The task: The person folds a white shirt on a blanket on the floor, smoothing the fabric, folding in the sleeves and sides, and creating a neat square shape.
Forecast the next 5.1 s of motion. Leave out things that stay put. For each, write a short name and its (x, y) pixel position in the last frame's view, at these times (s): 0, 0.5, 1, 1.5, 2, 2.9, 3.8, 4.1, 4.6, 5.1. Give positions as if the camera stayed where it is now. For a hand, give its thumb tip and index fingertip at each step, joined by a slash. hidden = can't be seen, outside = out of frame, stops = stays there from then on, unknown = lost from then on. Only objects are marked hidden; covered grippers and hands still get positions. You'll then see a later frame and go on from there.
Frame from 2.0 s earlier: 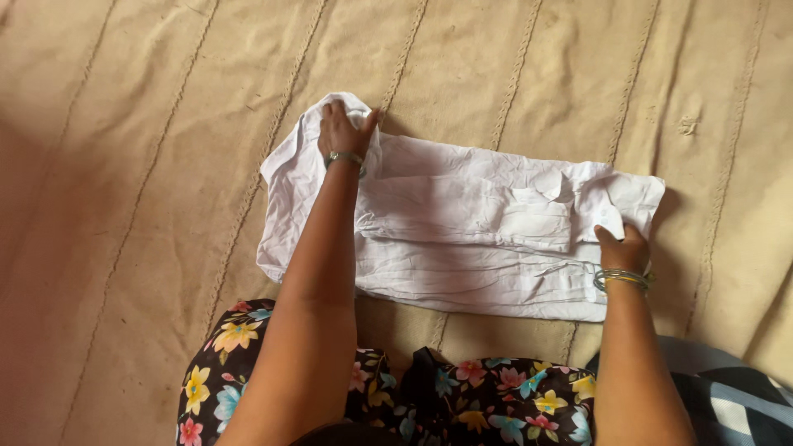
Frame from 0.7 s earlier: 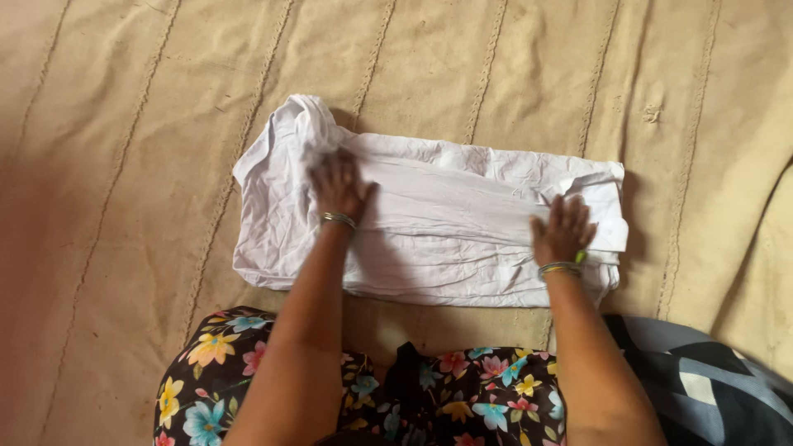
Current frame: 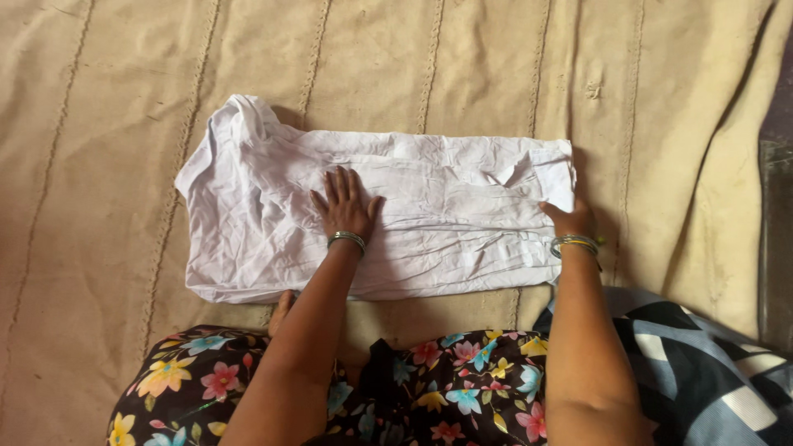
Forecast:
white collared shirt: (378, 211) (368, 213) (379, 209) (417, 215) (417, 215) (399, 228) (415, 218) (420, 222) (425, 216) (415, 218)
left hand: (382, 196)/(349, 169) (380, 196)/(348, 170) (380, 194)/(348, 168) (415, 220)/(394, 184) (332, 202)/(316, 162) (288, 227)/(294, 219) (262, 244)/(255, 239) (324, 202)/(307, 204) (339, 207)/(335, 202) (322, 198)/(329, 181)
right hand: (541, 206)/(560, 204) (526, 203)/(557, 189) (544, 202)/(539, 202) (587, 202)/(645, 188) (498, 211)/(535, 189) (372, 256)/(369, 243) (365, 260)/(376, 251) (381, 239)/(380, 230) (368, 261)/(360, 235) (377, 250)/(379, 231)

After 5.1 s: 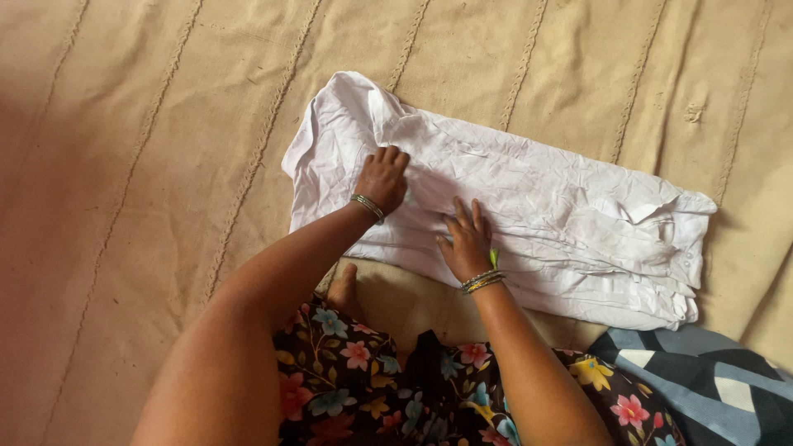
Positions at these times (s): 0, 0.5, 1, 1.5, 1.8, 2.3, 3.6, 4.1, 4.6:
white collared shirt: (489, 208) (487, 210) (492, 210) (492, 210) (492, 210) (492, 210) (482, 193) (485, 196) (442, 182)
left hand: (394, 179)/(402, 164) (413, 172)/(411, 166) (437, 183)/(429, 152) (388, 156)/(401, 114) (431, 227)/(428, 178) (458, 199)/(452, 159) (517, 257)/(513, 222) (518, 258)/(512, 222) (513, 253)/(509, 217)
right hand: (439, 237)/(445, 219) (467, 217)/(469, 210) (468, 218)/(483, 198) (458, 229)/(489, 192) (450, 232)/(478, 197) (444, 237)/(469, 197) (672, 249)/(679, 262) (694, 249)/(708, 238) (512, 230)/(535, 181)

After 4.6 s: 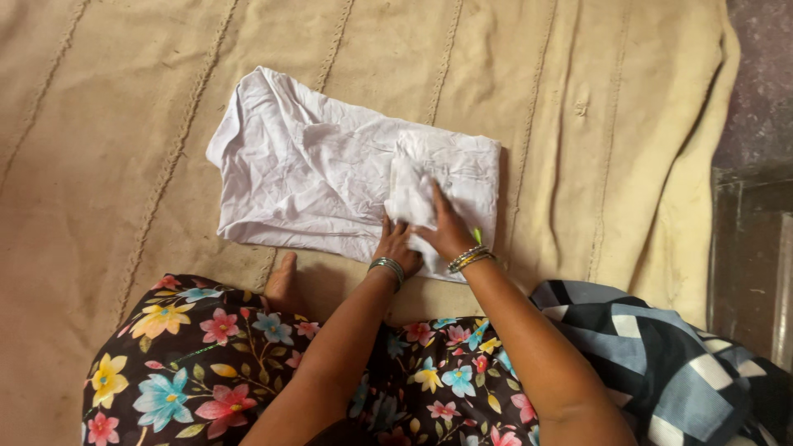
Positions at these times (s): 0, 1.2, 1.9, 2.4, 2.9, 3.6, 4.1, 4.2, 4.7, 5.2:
white collared shirt: (359, 180) (399, 212) (406, 221) (399, 206) (408, 202) (401, 204) (406, 204) (407, 203) (406, 209) (405, 217)
left hand: (430, 246)/(424, 214) (433, 273)/(433, 244) (408, 282)/(388, 276) (444, 289)/(431, 277) (466, 291)/(445, 269) (464, 255)/(464, 255) (444, 245)/(443, 240) (444, 245)/(446, 237) (449, 241)/(452, 241) (442, 247)/(439, 242)
right hand: (427, 224)/(444, 178) (503, 234)/(543, 220) (488, 230)/(496, 226) (465, 217)/(474, 220) (458, 237)/(467, 213) (488, 213)/(509, 191) (495, 210)/(511, 189) (496, 211)/(508, 191) (488, 212)/(497, 193) (479, 216)/(486, 199)

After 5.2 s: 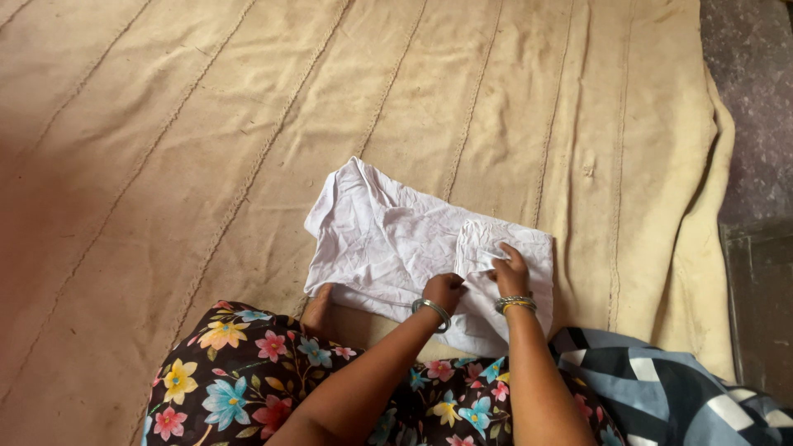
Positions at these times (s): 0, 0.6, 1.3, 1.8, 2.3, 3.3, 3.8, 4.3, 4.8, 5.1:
white collared shirt: (429, 260) (429, 264) (422, 259) (422, 259) (422, 259) (422, 259) (422, 259) (422, 259) (439, 274) (440, 271)
left hand: (464, 288)/(461, 284) (446, 297)/(443, 292) (474, 325)/(457, 284) (471, 327)/(454, 283) (464, 323)/(448, 281) (464, 323)/(447, 280) (463, 321)/(445, 278) (448, 326)/(443, 284) (413, 319)/(410, 301) (405, 310)/(404, 303)
right hand: (498, 260)/(505, 245) (524, 266)/(539, 252) (478, 244)/(507, 230) (453, 237)/(478, 216) (438, 229)/(462, 205) (491, 228)/(522, 224) (490, 226)/(514, 214) (436, 256)/(449, 235) (449, 308)/(464, 280) (468, 338)/(492, 309)

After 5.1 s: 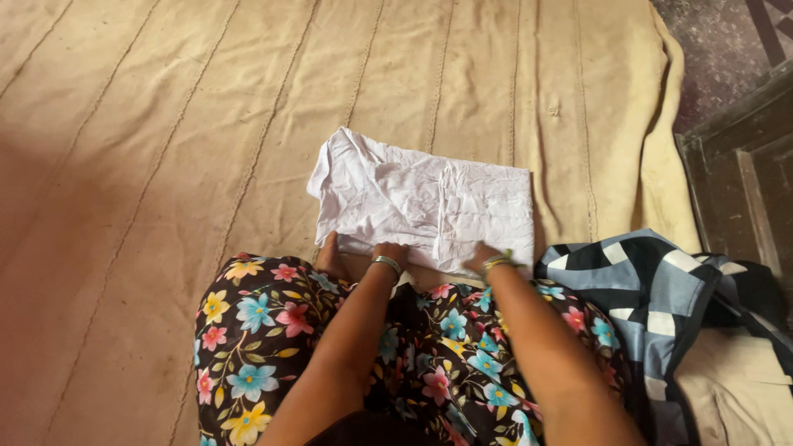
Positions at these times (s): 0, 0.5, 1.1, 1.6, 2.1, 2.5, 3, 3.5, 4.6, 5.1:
white collared shirt: (424, 208) (429, 212) (428, 205) (428, 205) (420, 208) (421, 213) (430, 215) (448, 200) (469, 212) (393, 204)
left hand: (402, 253)/(402, 249) (409, 266)/(404, 262) (425, 237)/(404, 220) (416, 234)/(396, 203) (338, 195)/(295, 198) (355, 199)/(327, 203) (380, 217)/(353, 216) (442, 197)/(427, 170) (440, 195)/(433, 196) (369, 215)/(363, 216)
right hand: (460, 267)/(481, 243) (453, 254)/(446, 246) (445, 234)/(460, 218) (428, 219)/(442, 197) (416, 234)/(422, 212) (419, 220)/(424, 205) (445, 192)/(445, 192) (537, 159)/(516, 153) (585, 151)/(570, 144) (467, 196)/(494, 194)

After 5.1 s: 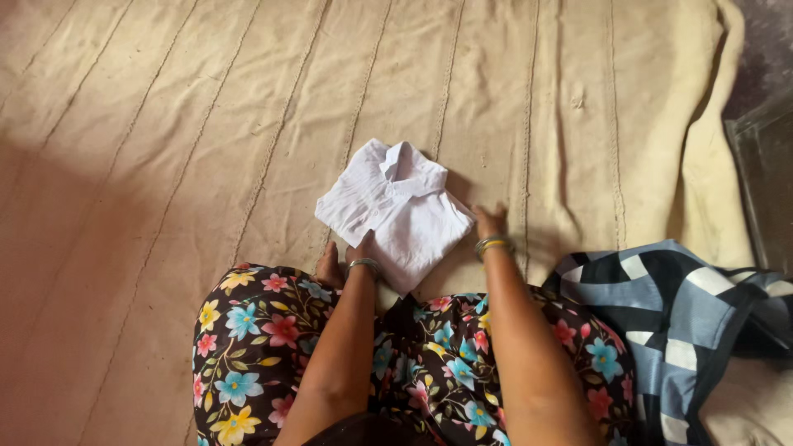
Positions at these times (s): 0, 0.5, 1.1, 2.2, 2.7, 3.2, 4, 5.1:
white collared shirt: (396, 213) (408, 221) (429, 238) stops
left hand: (369, 227)/(365, 228) (403, 243)/(393, 242) (407, 264)/(403, 253) (420, 278)/(396, 229) (418, 284)/(394, 234) (420, 280)/(395, 231) (391, 236)/(391, 228) (421, 243)/(400, 224)
right hand: (471, 202)/(502, 197) (447, 218)/(443, 217) (472, 225)/(488, 203) (432, 226)/(446, 201) (433, 190)/(447, 172) (398, 225)/(385, 203) (442, 205)/(441, 195) (466, 203)/(494, 182)

